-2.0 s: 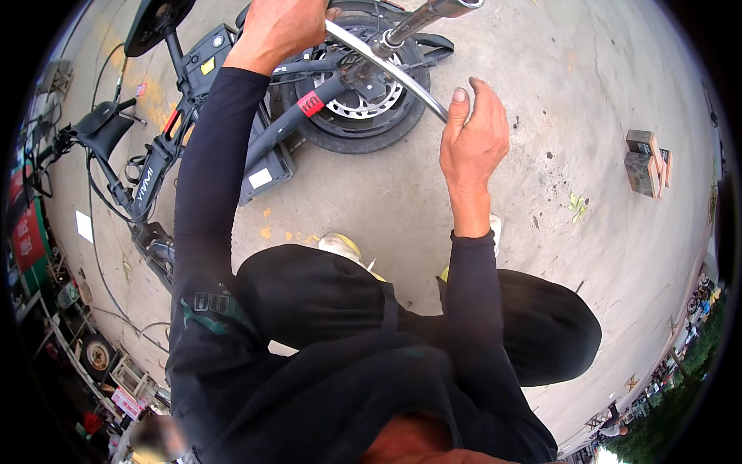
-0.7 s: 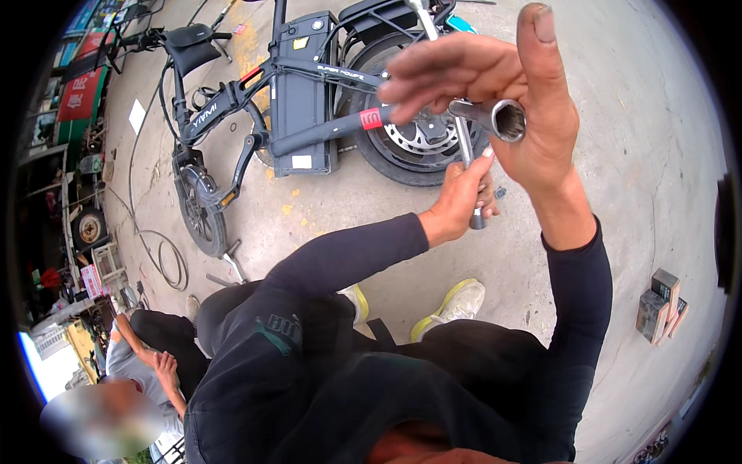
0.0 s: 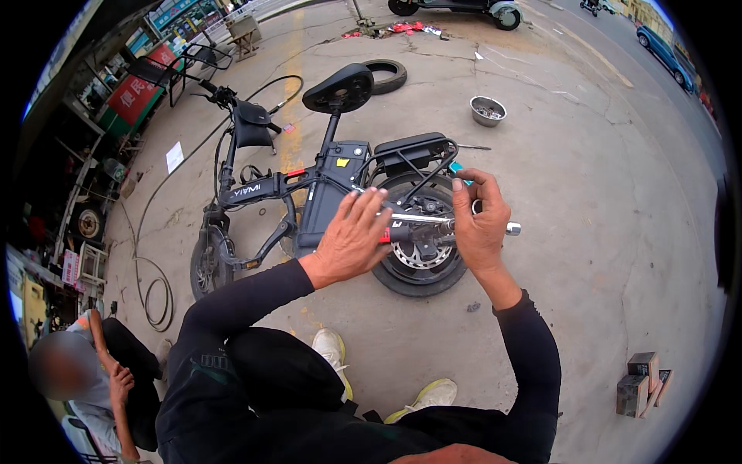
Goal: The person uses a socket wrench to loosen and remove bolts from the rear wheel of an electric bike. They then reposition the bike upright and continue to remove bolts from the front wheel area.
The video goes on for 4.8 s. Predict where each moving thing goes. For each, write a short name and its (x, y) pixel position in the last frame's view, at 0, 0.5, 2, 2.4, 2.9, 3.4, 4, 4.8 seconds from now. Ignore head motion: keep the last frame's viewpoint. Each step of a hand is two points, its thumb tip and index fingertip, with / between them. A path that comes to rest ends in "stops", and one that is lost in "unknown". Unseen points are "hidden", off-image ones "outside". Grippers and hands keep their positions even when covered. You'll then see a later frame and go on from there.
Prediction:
chrome cross socket wrench: (450, 223) (421, 233) (431, 236) (426, 238) (423, 226) (426, 233) (424, 236) (433, 241)
left hand: (388, 246)/(390, 208) (433, 355)/(445, 335) (401, 354)/(399, 331) (399, 309)/(392, 291) (435, 239)/(439, 214) (435, 211)/(419, 202) (436, 208)/(431, 200) (433, 231)/(435, 226)
right hand: (453, 183)/(459, 175) (430, 197)/(433, 187) (428, 196)/(432, 183) (433, 196)/(439, 179) (412, 192)/(425, 165) (421, 187)/(441, 177) (422, 188)/(444, 185) (411, 197)/(433, 193)

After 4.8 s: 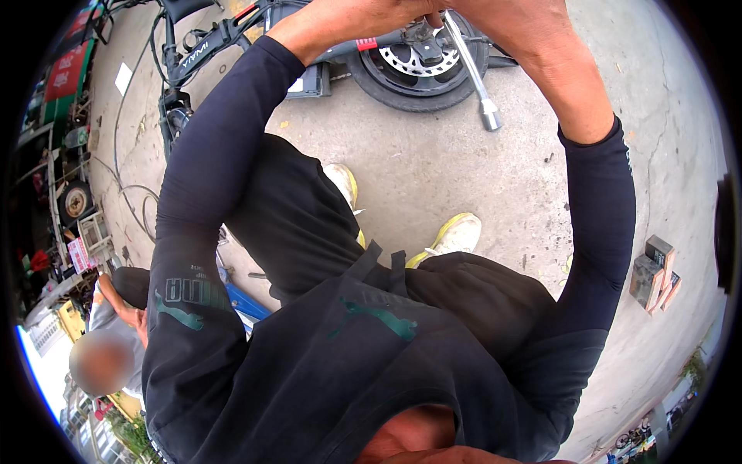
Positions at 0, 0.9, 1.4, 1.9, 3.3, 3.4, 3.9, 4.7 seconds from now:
chrome cross socket wrench: (446, 19) (444, 30) (438, 13) (463, 19) (438, 12) (443, 6) (447, 17) (466, 41)
left hand: (445, 6)/(446, 1) outside outside outside outside outside outside (415, 39)/(443, 21)
right hand: outside outside outside outside outside outside outside (607, 67)/(625, 92)

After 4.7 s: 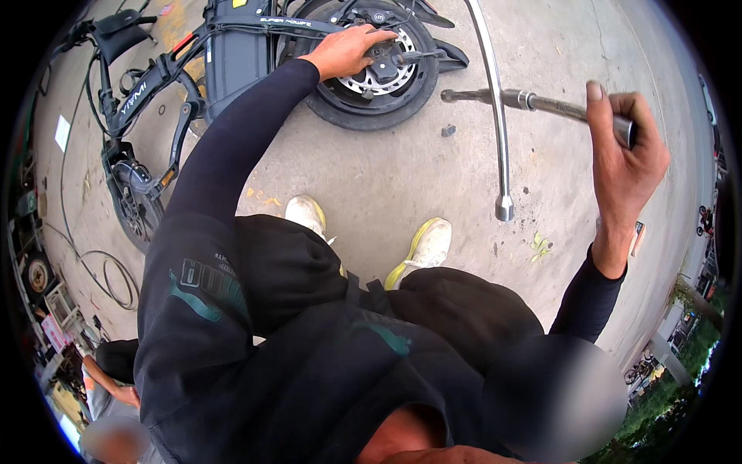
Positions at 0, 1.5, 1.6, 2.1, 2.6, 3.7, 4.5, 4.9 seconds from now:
chrome cross socket wrench: (496, 97) (504, 265) stops
black kickstand with mounting plate: (403, 59) (403, 59) (403, 59) (403, 59) (408, 58) (413, 58) (435, 148) (450, 183)
small dark metal bracket: (381, 49) (437, 121) (451, 155) (472, 203) stops
small axle nut: hidden (501, 173) (502, 176) (471, 213) hidden (477, 218) stops
left hand: (369, 54)/(399, 33) (418, 131)/(436, 112) (432, 162)/(449, 148) (442, 206)/(449, 204) (374, 76)/(395, 47) (395, 77)/(394, 51) (429, 179)/(411, 159) (404, 78)/(411, 67)
right hand: (588, 92)/(602, 112) (498, 179)/(504, 172) (496, 179)/(501, 174) (466, 222)/(472, 211) (470, 197)/(479, 185) (411, 228)/(416, 209) (411, 227)/(414, 212) (410, 227)/(412, 215)

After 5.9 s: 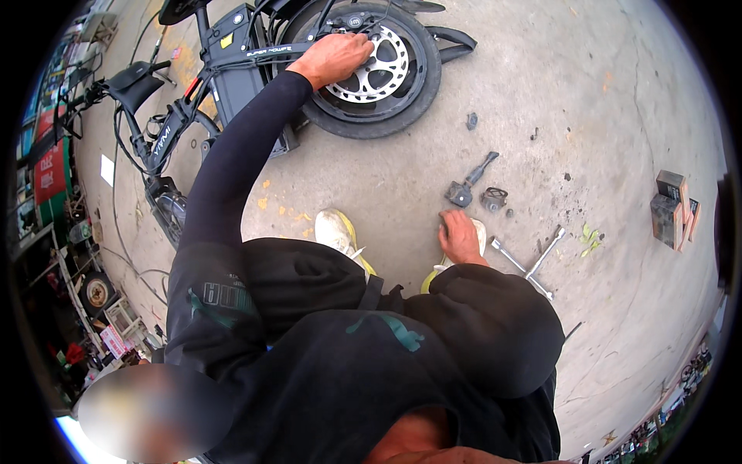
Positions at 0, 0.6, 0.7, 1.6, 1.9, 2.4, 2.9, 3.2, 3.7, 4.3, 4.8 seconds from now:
black kickstand with mounting plate: (472, 179) (472, 179) (472, 179) (472, 179) (491, 196) (485, 198) stops
small metal washer: hidden (364, 59) (365, 60) (445, 167) hidden hidden hidden hidden hidden hidden hidden
left hand: (354, 58)/(360, 51) (358, 64)/(369, 51) (358, 65)/(370, 51) (450, 167)/(450, 162) (482, 190)/(482, 186) (470, 176)/(472, 173) (455, 150)/(460, 140) (414, 194)/(414, 187) (468, 219)/(467, 209) (453, 236)/(457, 209) (459, 240)/(465, 206)
right hand: (443, 228)/(443, 216) (443, 229)/(442, 215) (443, 229)/(443, 215) (439, 230)/(440, 217) (443, 231)/(443, 218) (442, 231)/(441, 218) (442, 231)/(441, 217) (480, 215)/(482, 202) (343, 173)/(312, 124) (378, 179)/(378, 165) (381, 177)/(382, 165)

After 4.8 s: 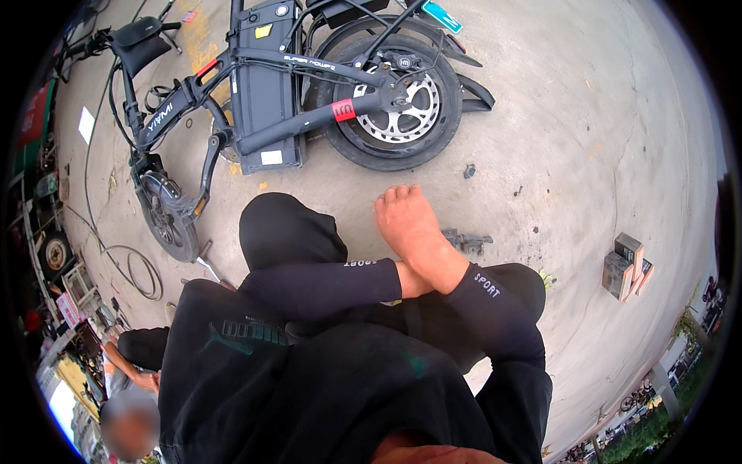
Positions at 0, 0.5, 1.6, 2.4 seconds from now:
left hand: (441, 275)/(452, 249) (443, 275)/(451, 250) (434, 271)/(439, 252) (432, 353)/(434, 347)
right hand: (390, 215)/(391, 204) (390, 222)/(389, 205) (389, 220)/(388, 199) (374, 277)/(376, 268)

